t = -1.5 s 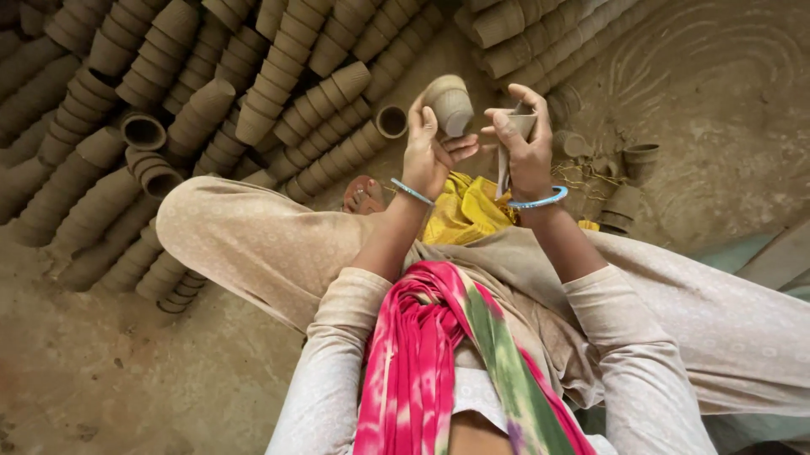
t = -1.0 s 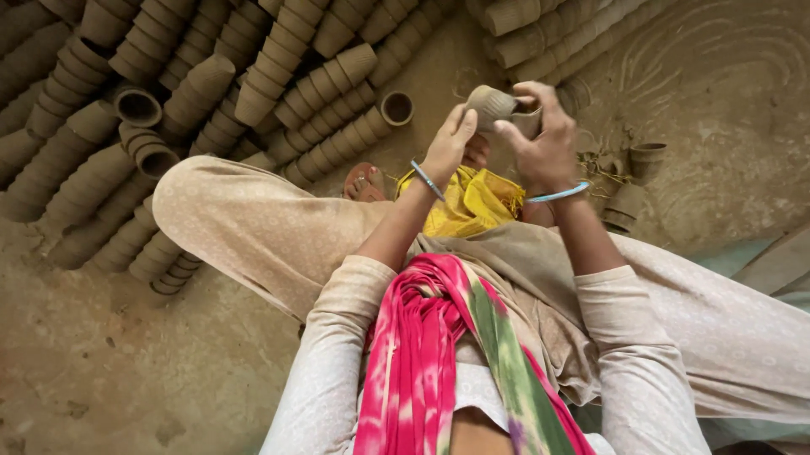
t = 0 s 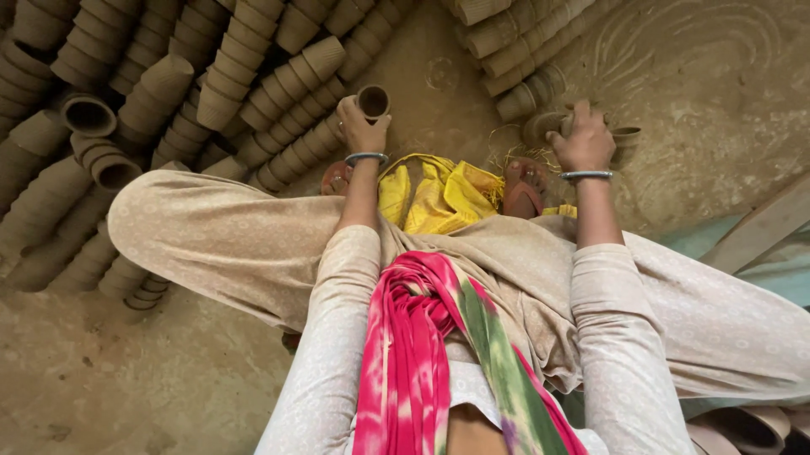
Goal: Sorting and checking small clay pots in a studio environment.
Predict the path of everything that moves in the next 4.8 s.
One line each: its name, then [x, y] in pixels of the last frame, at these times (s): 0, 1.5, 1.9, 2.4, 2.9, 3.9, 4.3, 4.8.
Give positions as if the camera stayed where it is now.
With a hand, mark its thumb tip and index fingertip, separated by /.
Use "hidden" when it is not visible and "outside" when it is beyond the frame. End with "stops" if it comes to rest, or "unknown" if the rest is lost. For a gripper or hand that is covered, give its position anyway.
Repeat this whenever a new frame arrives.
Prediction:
small ribbed clay cup: [372, 102] [425, 116] [438, 136] [447, 146] [460, 145] [462, 155] [463, 138] [448, 142]
flat grey sanding pad: hidden hidden hidden [463, 150] [468, 151] [470, 152] [460, 163] [496, 136]
left hand: [388, 118]/[356, 97] [402, 103]/[423, 95] [428, 99]/[443, 107] [447, 117]/[447, 118] [457, 133]/[452, 134] [454, 128]/[452, 145] [466, 140]/[475, 141] [429, 111]/[451, 126]
right hand: [548, 137]/[574, 107] [472, 169]/[485, 145] [420, 172]/[438, 97] [473, 104]/[449, 90] [437, 156]/[450, 100] [473, 94]/[476, 70] [431, 132]/[449, 85] [511, 81]/[506, 72]

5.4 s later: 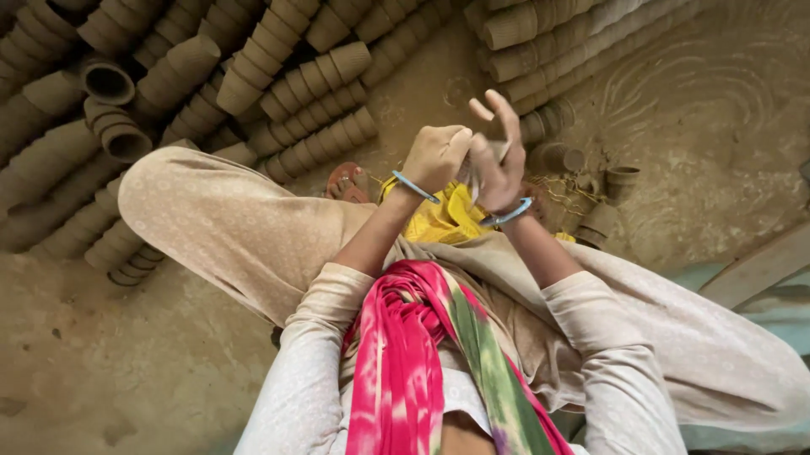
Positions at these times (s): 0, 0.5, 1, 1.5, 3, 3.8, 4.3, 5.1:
small ribbed clay cup: [473, 162] [469, 162] [463, 163] [480, 157] [479, 113] [572, 120] [575, 163] [578, 163]
flat grey sanding pad: [483, 168] [481, 169] [478, 170] [492, 157] [523, 156] [590, 131] hidden hidden
left hand: [463, 132]/[474, 137] [459, 137]/[464, 156] [462, 131]/[455, 144] [472, 145]/[466, 145] [440, 96]/[474, 74] [502, 122]/[518, 121] [477, 192]/[500, 172] [484, 132]/[500, 146]
right hand: [468, 144]/[488, 95] [437, 178]/[455, 125] [490, 132]/[477, 115] [466, 163]/[485, 120] [536, 104]/[524, 94] [561, 139]/[583, 104] [564, 172]/[584, 153] [474, 175]/[499, 110]

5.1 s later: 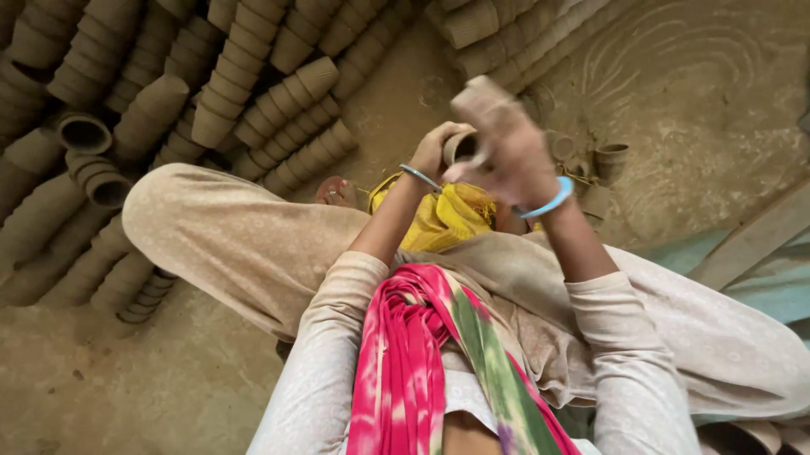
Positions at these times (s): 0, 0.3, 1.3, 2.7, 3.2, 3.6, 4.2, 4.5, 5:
small ribbed clay cup: [462, 150] [462, 160] [456, 163] [470, 157] [459, 163] [462, 164] [470, 159] [475, 175] [459, 156]
flat grey sanding pad: hidden hidden [473, 169] [476, 160] [476, 166] [477, 170] [487, 160] [492, 155] [505, 153]
left hand: [460, 124]/[477, 136] [470, 154]/[476, 147] [456, 136]/[449, 146] [458, 138]/[459, 148] [461, 147]/[458, 142] [457, 134]/[455, 151] [471, 142]/[478, 143] [471, 147]/[477, 154] [445, 123]/[463, 139]
right hand: [447, 168]/[461, 100] [433, 174]/[441, 127] [479, 118]/[458, 105] [451, 161]/[463, 110] [446, 161]/[459, 104] [482, 124]/[467, 109] [444, 158]/[473, 103] [501, 109]/[498, 91] [519, 98]/[514, 81]

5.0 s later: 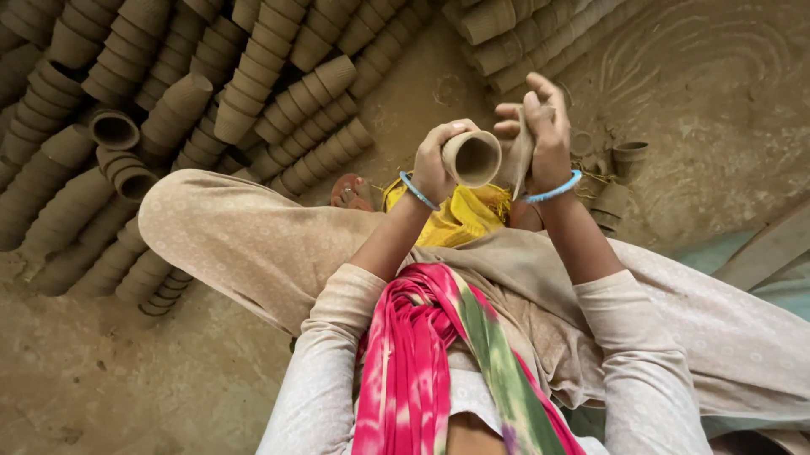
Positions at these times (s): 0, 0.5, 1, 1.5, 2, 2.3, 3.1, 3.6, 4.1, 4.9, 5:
small ribbed clay cup: [472, 158] [472, 159] [466, 165] [484, 177] [485, 132] [537, 118] [569, 145] [586, 160] stops
flat grey sanding pad: [520, 154] [504, 154] [477, 180] [504, 150] [479, 187] [484, 189] [471, 158] [471, 161] [471, 164] stops
left hand: [457, 125]/[476, 140] [460, 125]/[477, 141] [481, 150]/[480, 145] [476, 146]/[493, 150] [455, 102]/[481, 116] [508, 110]/[534, 96] [571, 153]/[583, 142] [559, 128]/[561, 110] [282, 87]/[236, 67] [274, 136]/[234, 111] [281, 132]/[238, 114]
right hand: [534, 98]/[529, 80] [485, 127]/[508, 83] [441, 189]/[467, 120] [512, 100]/[496, 93] [479, 134]/[469, 134] [512, 117]/[501, 102] [475, 122]/[471, 124] [481, 140]/[479, 128] [458, 126]/[458, 125] [452, 129]/[450, 127] [451, 128]/[451, 126]

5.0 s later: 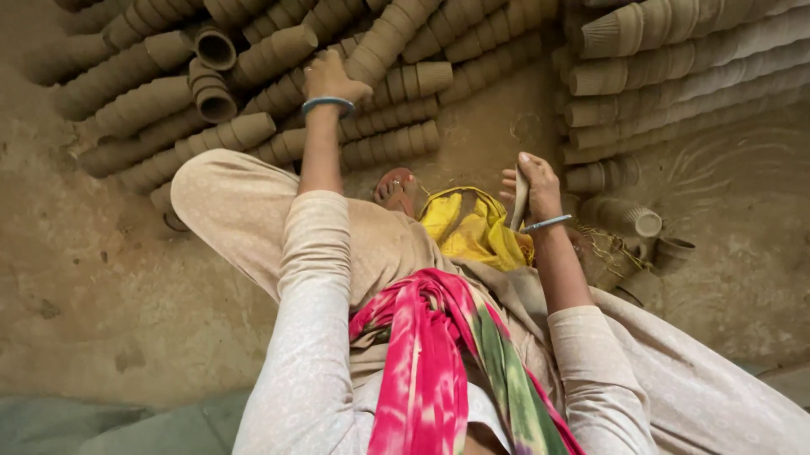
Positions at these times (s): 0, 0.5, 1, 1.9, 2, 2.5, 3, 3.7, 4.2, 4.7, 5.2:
flat grey sanding pad: [520, 198] [516, 196] [493, 181] [479, 186] [478, 186] [477, 193] [534, 207] hidden hidden [573, 186] [561, 203]
long stack of nested clay cups: [385, 38] [426, 59] [450, 60] [452, 83] [450, 84] [451, 89] [484, 90] stops
small ribbed clay cup: hidden hidden hidden [405, 23] [404, 24] [432, 19] [482, 69] [519, 151] [542, 203] [554, 217] [544, 213]
left hand: [367, 94]/[334, 59] [446, 99]/[393, 58] [486, 123]/[427, 85] [414, 40]/[377, 14] [413, 33]/[382, 22] [435, 30]/[416, 30] [462, 53]/[483, 54] [546, 180]/[554, 179] [557, 182]/[550, 183] [552, 188]/[546, 201] [544, 195]/[545, 191]
right hand: [525, 156]/[521, 155] [522, 155]/[518, 150] [492, 146]/[494, 129] [474, 155]/[490, 137] [474, 155]/[490, 137] [473, 159]/[483, 143] [558, 171]/[557, 163] [505, 218]/[533, 168] [556, 161]/[600, 124] [595, 148]/[585, 133] [505, 220]/[528, 179]

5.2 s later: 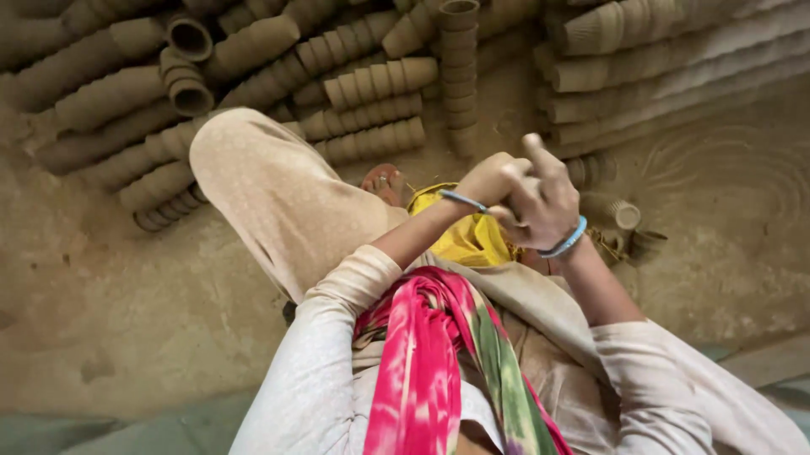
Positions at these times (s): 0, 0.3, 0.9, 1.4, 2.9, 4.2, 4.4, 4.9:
flat grey sanding pad: [542, 189] [535, 199] [539, 199] [545, 190] [541, 193] [550, 173] [555, 187] [571, 162]
small ribbed clay cup: [526, 198] [520, 196] [523, 195] [537, 188] [519, 189] [525, 192] [518, 178] [522, 193]
left hand: [525, 182]/[526, 178] [532, 160]/[538, 161] [532, 158]/[520, 168] [530, 170]/[534, 166] [529, 169]/[537, 175] [523, 154]/[532, 173] [516, 139]/[528, 165] [527, 164]/[535, 172]
right hand: [488, 206]/[509, 164] [553, 157]/[550, 132] [565, 162]/[546, 138] [533, 180]/[553, 139] [528, 162]/[563, 110] [578, 144]/[565, 132] [596, 144]/[590, 130] [567, 135]/[600, 107]

